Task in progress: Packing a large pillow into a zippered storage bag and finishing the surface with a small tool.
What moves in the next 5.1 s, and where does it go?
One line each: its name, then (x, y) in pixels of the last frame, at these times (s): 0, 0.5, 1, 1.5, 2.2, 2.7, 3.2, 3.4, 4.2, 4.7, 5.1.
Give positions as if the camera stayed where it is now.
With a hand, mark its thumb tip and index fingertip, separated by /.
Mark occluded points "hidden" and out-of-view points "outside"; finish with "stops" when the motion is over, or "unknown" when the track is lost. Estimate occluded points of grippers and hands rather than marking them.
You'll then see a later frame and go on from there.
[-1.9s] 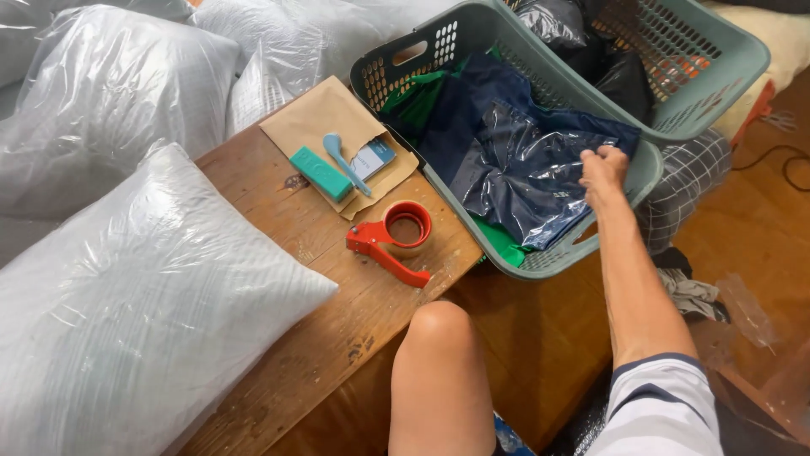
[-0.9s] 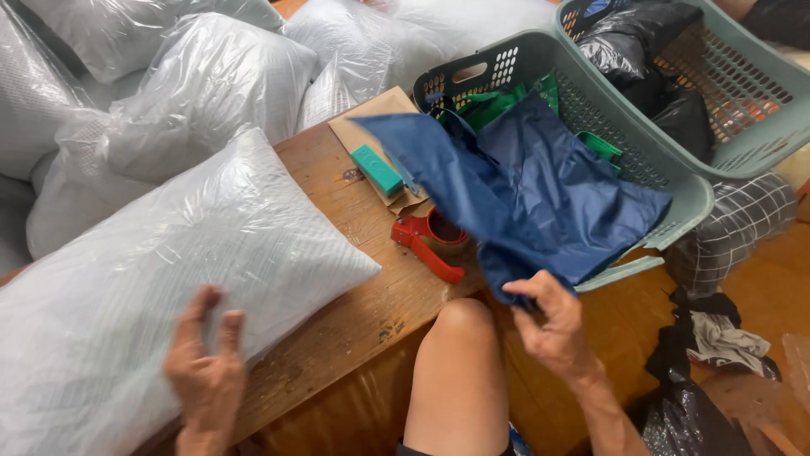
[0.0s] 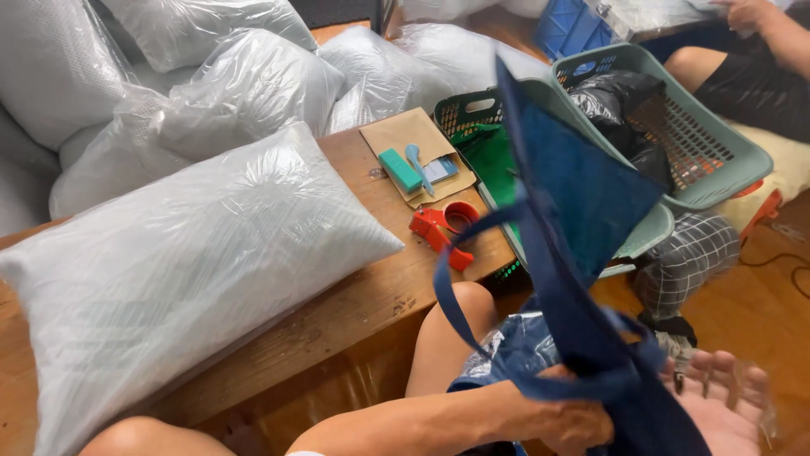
navy zippered storage bag with clear panel: (576, 298) (483, 281) (300, 249) (157, 214) (130, 230) (129, 212) (112, 227) (140, 228) (164, 242) (163, 243) (155, 243)

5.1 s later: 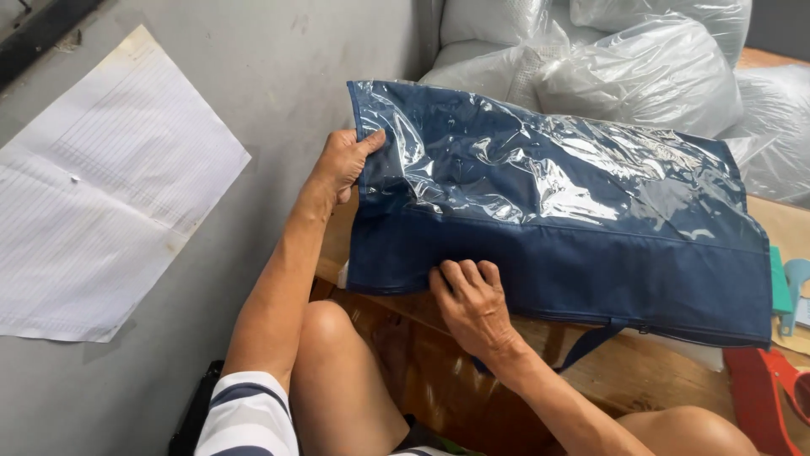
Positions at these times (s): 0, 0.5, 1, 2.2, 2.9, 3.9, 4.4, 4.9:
navy zippered storage bag with clear panel: (551, 215) (526, 203) (552, 196) (593, 195) (578, 199) (572, 199) (571, 200) (559, 197)
left hand: (381, 131)/(379, 145) (370, 127)/(344, 109) (478, 211)/(491, 144) (552, 205)/(566, 208) (633, 306)/(637, 289) (587, 285)/(602, 266) (463, 239)/(464, 228) (341, 215)/(345, 210)
right hand: (433, 280)/(428, 271) (566, 250)/(558, 231) (641, 249)/(635, 227) (637, 257)/(635, 230) (626, 253)/(606, 239) (611, 258)/(601, 239) (609, 252)/(601, 236) (602, 253)/(593, 237)

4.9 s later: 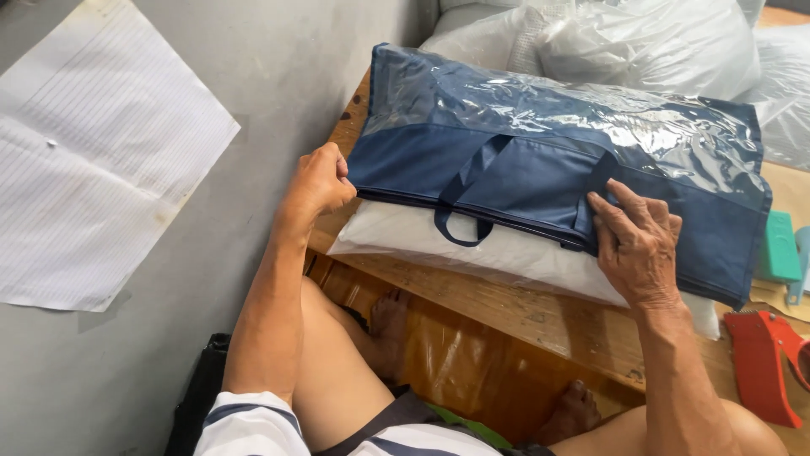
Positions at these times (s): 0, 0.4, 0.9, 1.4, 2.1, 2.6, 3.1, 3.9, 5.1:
navy zippered storage bag with clear panel: (557, 158) (559, 158) (555, 163) (554, 153) (522, 60) (516, 71) (529, 64) (529, 77) (520, 105)
large white plastic-wrapped pillow: (506, 256) (506, 256) (506, 256) (506, 256) (506, 256) (541, 226) (549, 246) (542, 244) (563, 243)
left hand: (334, 185)/(338, 179) (306, 190)/(313, 173) (493, 221)/(506, 194) (513, 127)/(522, 118) (493, 89)/(489, 52) (498, 120)/(476, 48) (483, 99)/(483, 31) (443, 46)/(472, 36) (523, 138)/(531, 120)
right hand: (601, 216)/(592, 199) (599, 215)/(589, 200) (596, 223)/(591, 198) (572, 212)/(569, 187) (591, 93)/(601, 96) (573, 156)/(595, 146) (595, 191)/(606, 182) (641, 218)/(658, 207) (713, 160)/(735, 147)

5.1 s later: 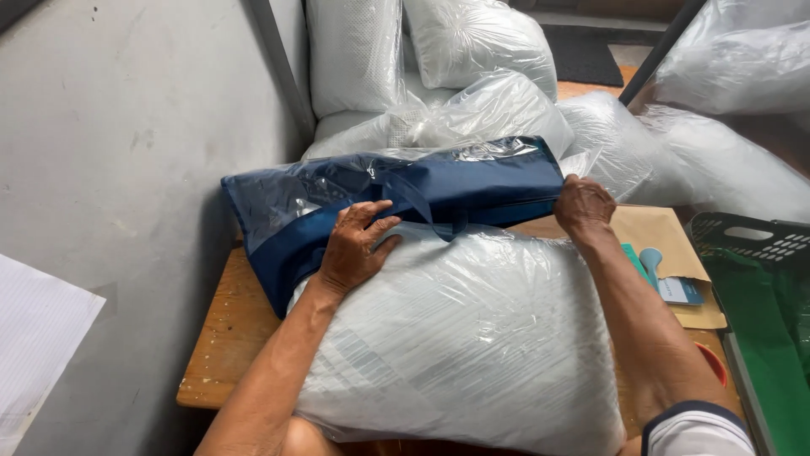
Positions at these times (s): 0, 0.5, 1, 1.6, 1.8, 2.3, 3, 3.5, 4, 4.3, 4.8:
navy zippered storage bag with clear panel: (392, 196) (416, 183) (426, 181) (433, 185) (438, 184) (422, 201) (425, 212) (422, 230) (429, 231) (442, 227) (441, 222)
large white plastic-wrapped pillow: (462, 336) (461, 334) (461, 327) (461, 328) (461, 328) (433, 320) (437, 327) (436, 335) (432, 340) (441, 332) (438, 312)
left hand: (401, 235)/(401, 220) (377, 232)/(373, 199) (377, 231)/(378, 222) (387, 239)/(368, 227) (361, 230)/(312, 210) (313, 266)/(284, 249) (281, 285)/(283, 290) (283, 308)/(276, 326) (270, 315)/(278, 298) (290, 274)/(282, 271) (294, 273)/(286, 283)
right hand: (560, 202)/(571, 189) (599, 236)/(588, 234) (612, 240)/(599, 223) (583, 299)/(584, 290) (593, 274)/(584, 271) (575, 274)/(575, 264) (599, 280)/(583, 270) (599, 281)/(585, 286) (594, 309)/(578, 305) (610, 307)/(591, 303) (565, 314)/(575, 307)

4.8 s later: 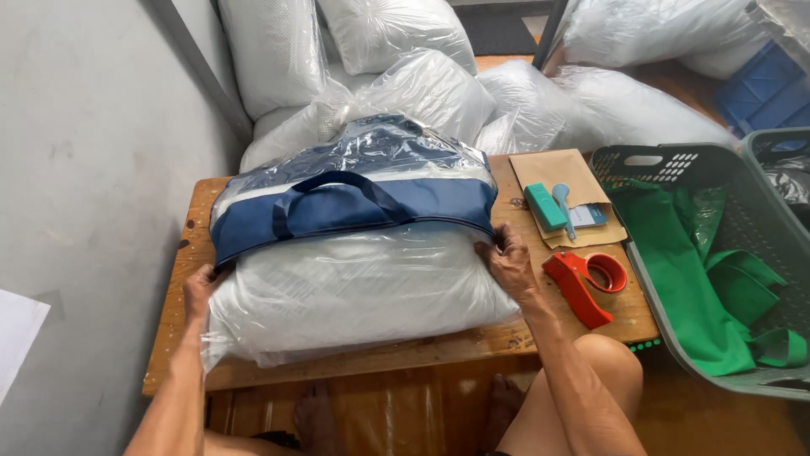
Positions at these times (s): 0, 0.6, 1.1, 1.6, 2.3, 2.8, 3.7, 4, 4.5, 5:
large white plastic-wrapped pillow: (361, 263) (365, 259) (359, 250) (359, 241) (363, 241) (366, 240) (348, 240) (350, 233) (355, 223) (359, 211)
left hand: (233, 265)/(227, 276) (233, 294)/(234, 260) (261, 265)/(244, 262) (244, 242)/(249, 245) (251, 254)/(240, 252) (255, 249)/(257, 246) (254, 267)/(229, 243) (262, 236)/(242, 235) (259, 232)/(227, 234) (266, 240)/(244, 247)
right hand: (475, 244)/(483, 237) (507, 241)/(501, 228) (465, 269)/(484, 231) (479, 234)/(507, 242) (473, 253)/(489, 226) (464, 250)/(495, 235) (457, 276)/(481, 216) (459, 241)/(488, 230) (463, 229)/(500, 213) (475, 235)/(504, 235)

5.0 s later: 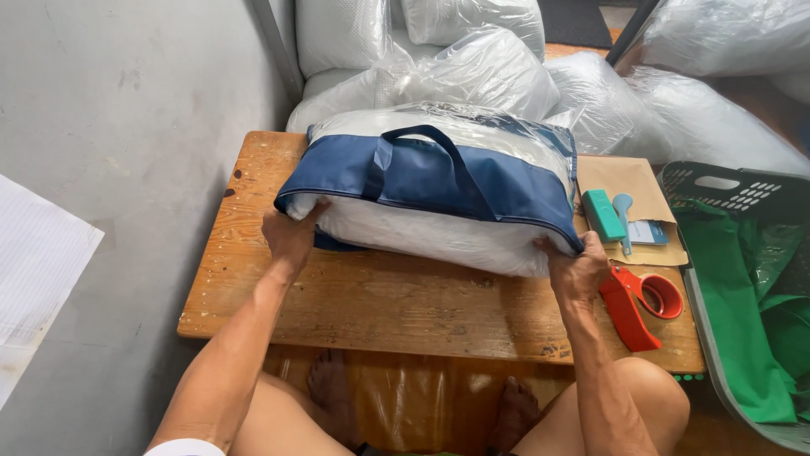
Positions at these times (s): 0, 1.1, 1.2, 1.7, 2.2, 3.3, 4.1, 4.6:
navy zippered storage bag with clear panel: (433, 171) (440, 183) (440, 178) (436, 175) (436, 183) (434, 192) (429, 196) (422, 202)
large white plastic-wrapped pillow: (433, 190) (440, 181) (437, 174) (436, 175) (434, 177) (434, 183) (428, 175) (424, 179)
left hand: (326, 199)/(302, 202) (333, 215)/(306, 208) (332, 220)/(302, 213) (314, 219)/(297, 207) (314, 226)/(300, 215) (300, 262)/(281, 232) (286, 241)/(271, 211) (462, 301)/(469, 278)
right hand: (536, 240)/(568, 246) (546, 234)/(588, 240) (540, 236)/(583, 237) (535, 245)/(572, 230) (554, 245)/(570, 241) (424, 291)/(425, 282) (475, 261)/(469, 257) (501, 249)/(501, 253)

